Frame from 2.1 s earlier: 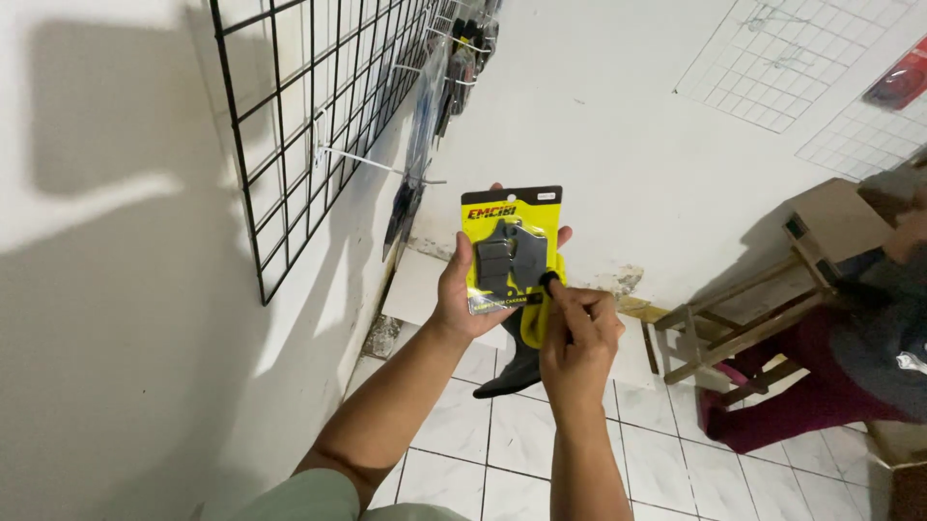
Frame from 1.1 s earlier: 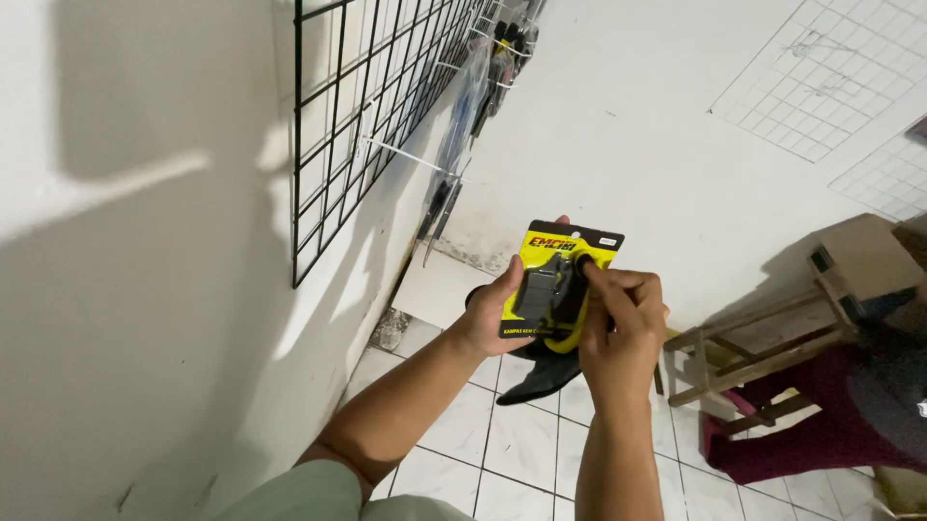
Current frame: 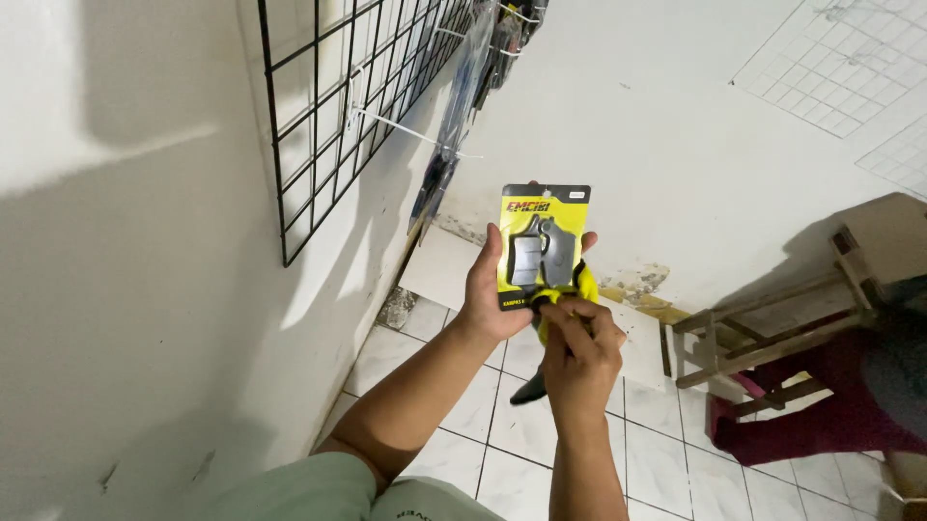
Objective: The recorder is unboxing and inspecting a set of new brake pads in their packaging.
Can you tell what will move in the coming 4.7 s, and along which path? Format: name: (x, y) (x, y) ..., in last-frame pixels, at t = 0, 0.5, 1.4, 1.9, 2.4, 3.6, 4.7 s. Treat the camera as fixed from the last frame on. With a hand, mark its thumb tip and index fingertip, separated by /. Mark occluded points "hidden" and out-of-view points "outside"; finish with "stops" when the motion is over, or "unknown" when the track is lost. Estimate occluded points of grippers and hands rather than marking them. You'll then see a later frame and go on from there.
yellow brake pad package: (543, 246) (545, 252) (548, 266) (558, 271) (555, 267) (549, 257) (559, 273)
yellow and dark gray cloth: (553, 321) (533, 343) (532, 355) (542, 363) (538, 358) (542, 354) (526, 395)
left hand: (481, 209)/(559, 200) (497, 240)/(547, 198) (502, 269)/(554, 211) (511, 270)/(567, 217) (522, 271)/(561, 223) (494, 231)/(563, 221) (499, 242)/(565, 241)
right hand: (550, 312)/(540, 308) (545, 320)/(553, 304) (548, 297)/(558, 290) (556, 300)/(564, 297) (559, 298)/(563, 294) (551, 318)/(549, 319) (532, 324)/(524, 322)

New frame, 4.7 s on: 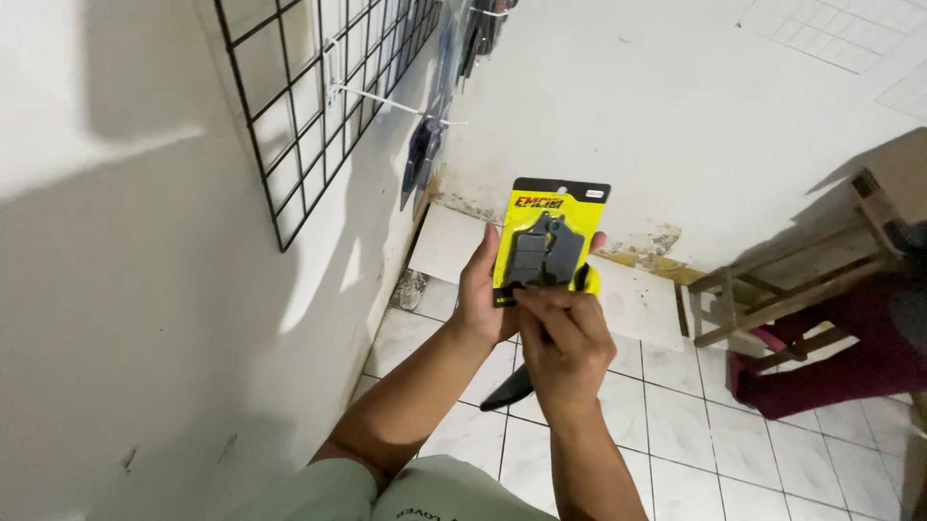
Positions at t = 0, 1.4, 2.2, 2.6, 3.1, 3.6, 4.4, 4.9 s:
yellow brake pad package: (549, 243) (559, 238) (535, 261) (537, 258) (512, 254) (510, 245) (494, 222) (527, 235)
yellow and dark gray cloth: (524, 369) (512, 342) (523, 346) (530, 358) (520, 342) (511, 326) (508, 302) (525, 314)
left hand: (485, 217)/(553, 210) (488, 236)/(551, 237) (492, 247)/(551, 239) (483, 240)/(541, 244) (464, 231)/(528, 237) (456, 228)/(514, 217) (445, 205)/(493, 190) (475, 218)/(529, 211)
right hand: (526, 297)/(516, 296) (524, 246)/(515, 242) (541, 232)/(520, 227) (519, 244)/(497, 245) (528, 237)/(504, 236) (543, 222)/(519, 222) (537, 252)/(540, 229) (556, 280)/(574, 238)

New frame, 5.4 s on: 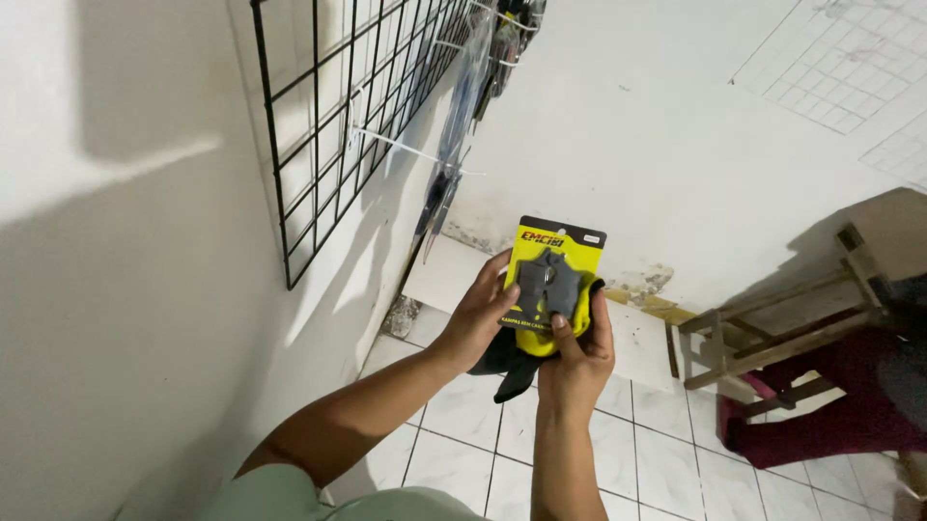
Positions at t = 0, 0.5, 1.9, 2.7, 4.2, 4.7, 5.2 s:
yellow brake pad package: (550, 276) (531, 258) (529, 274) (529, 276) (537, 267) (535, 257) (526, 256)
yellow and dark gray cloth: (526, 350) (501, 343) (503, 356) (547, 372) (520, 366) (491, 350) (489, 336)
left hand: (518, 291)/(524, 254) (507, 311)/(500, 232) (504, 320)/(494, 246) (503, 321)/(494, 246) (496, 322)/(500, 244) (492, 313)/(493, 233) (489, 297)/(491, 231)
right hand: (562, 322)/(594, 288) (540, 323)/(558, 278) (545, 341)/(546, 306) (607, 339)/(602, 330) (546, 286)/(526, 271) (506, 306)/(483, 296) (514, 299)/(496, 287)

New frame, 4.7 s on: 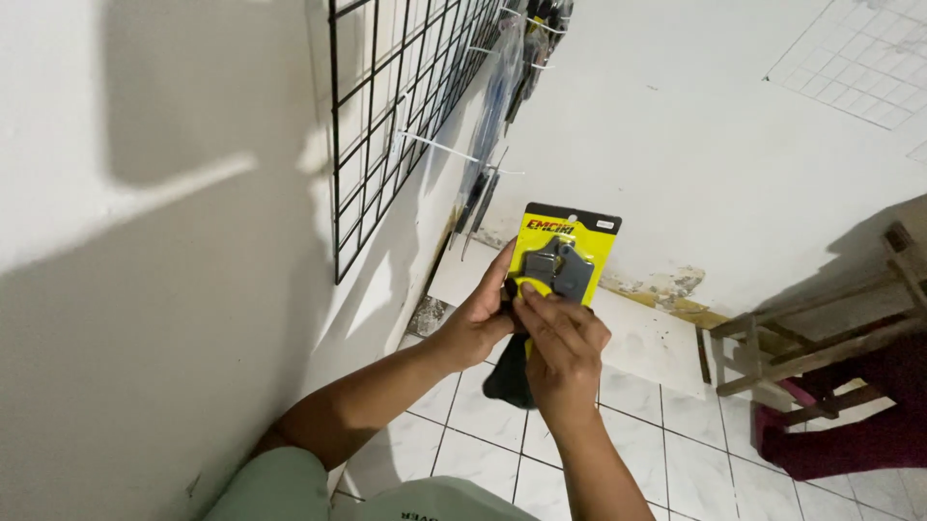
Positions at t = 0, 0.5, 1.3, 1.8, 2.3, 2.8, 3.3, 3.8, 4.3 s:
yellow and dark gray cloth: (519, 355) (514, 341) (526, 347) (536, 348) (531, 359) (527, 364) (533, 360) (534, 369) (539, 377)
left hand: (517, 319)/(519, 238) (513, 303)/(516, 237) (516, 315)/(518, 239) (529, 322)/(523, 246) (527, 328)/(521, 253) (529, 329)/(519, 255) (527, 325)/(514, 257) (526, 322)/(517, 256) (529, 325)/(525, 256)
right hand: (534, 311)/(511, 301) (539, 304)/(521, 292) (548, 333)/(545, 308) (554, 342)/(545, 318) (538, 348)/(547, 314) (545, 340)/(548, 298) (553, 319)/(549, 302) (562, 302)/(562, 276) (567, 290)/(558, 265)

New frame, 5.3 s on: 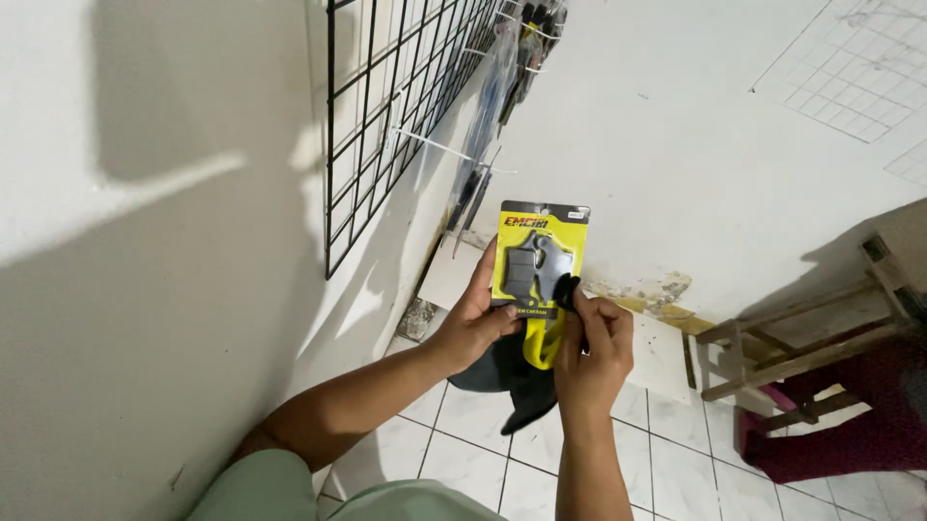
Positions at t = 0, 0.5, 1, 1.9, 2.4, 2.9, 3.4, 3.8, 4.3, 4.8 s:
yellow brake pad package: (539, 260) (536, 258) (539, 260) (543, 261) (559, 275) (563, 281) (560, 274) (553, 292) (556, 293) (562, 289)
yellow and dark gray cloth: (530, 359) (536, 346) (509, 369) (532, 347) (524, 366) (524, 373) (516, 364) (554, 370) (546, 372) (553, 362)
left hand: (513, 310)/(495, 239) (509, 310)/(494, 236) (503, 327)/(502, 237) (511, 312)/(506, 241) (520, 327)/(526, 264) (519, 338)/(536, 271) stops
right hand: (576, 311)/(574, 290) (573, 313)/(551, 313) (527, 317)/(506, 307) (562, 318)/(545, 315) (551, 297)/(532, 293) (552, 286)/(531, 278) (535, 316)/(512, 304) (582, 262)/(553, 250) (586, 275)/(559, 264) (607, 289)/(599, 264)

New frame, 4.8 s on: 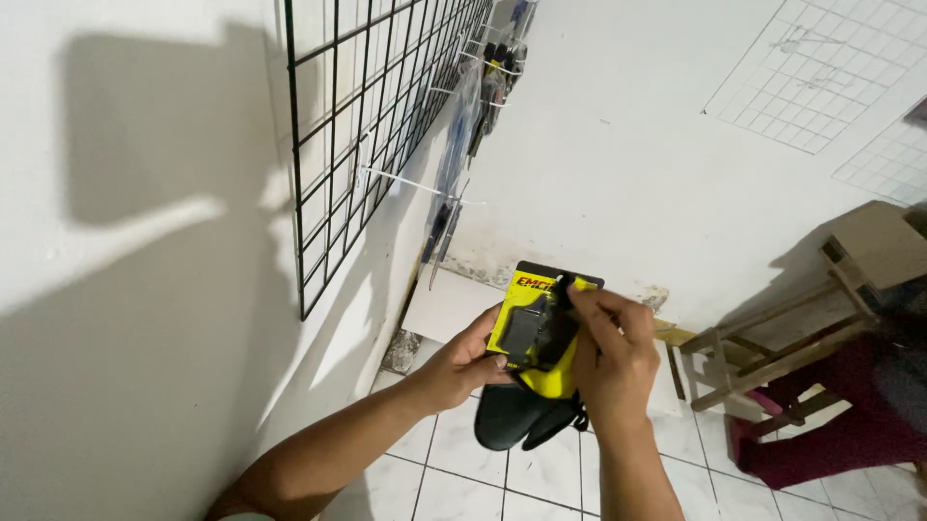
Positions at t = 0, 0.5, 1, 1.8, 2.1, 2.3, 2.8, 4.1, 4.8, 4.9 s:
yellow brake pad package: (542, 317) (537, 316) (525, 295) (526, 298) (535, 309) (529, 305) (530, 308) (534, 325) stops
yellow and dark gray cloth: (539, 391) (550, 387) (518, 395) (514, 385) (499, 414) (510, 398) (504, 401) (511, 418) (532, 443) (536, 442)
left hand: (504, 366)/(518, 306) (506, 361)/(517, 298) (492, 340)/(492, 281) (498, 347)/(497, 284) (493, 339)/(515, 297) (476, 323)/(508, 289) (512, 368)/(508, 293) (503, 376)/(496, 305) (504, 373)/(501, 296) (505, 373)/(500, 296)
right hand: (584, 314)/(574, 291) (605, 293)/(588, 283) (562, 345)/(555, 328) (544, 358)/(521, 355) (509, 368)/(490, 359) (533, 365)/(513, 358) (524, 372)/(511, 371) (537, 383)/(538, 370) (558, 434)/(557, 426) (559, 425)/(550, 412)

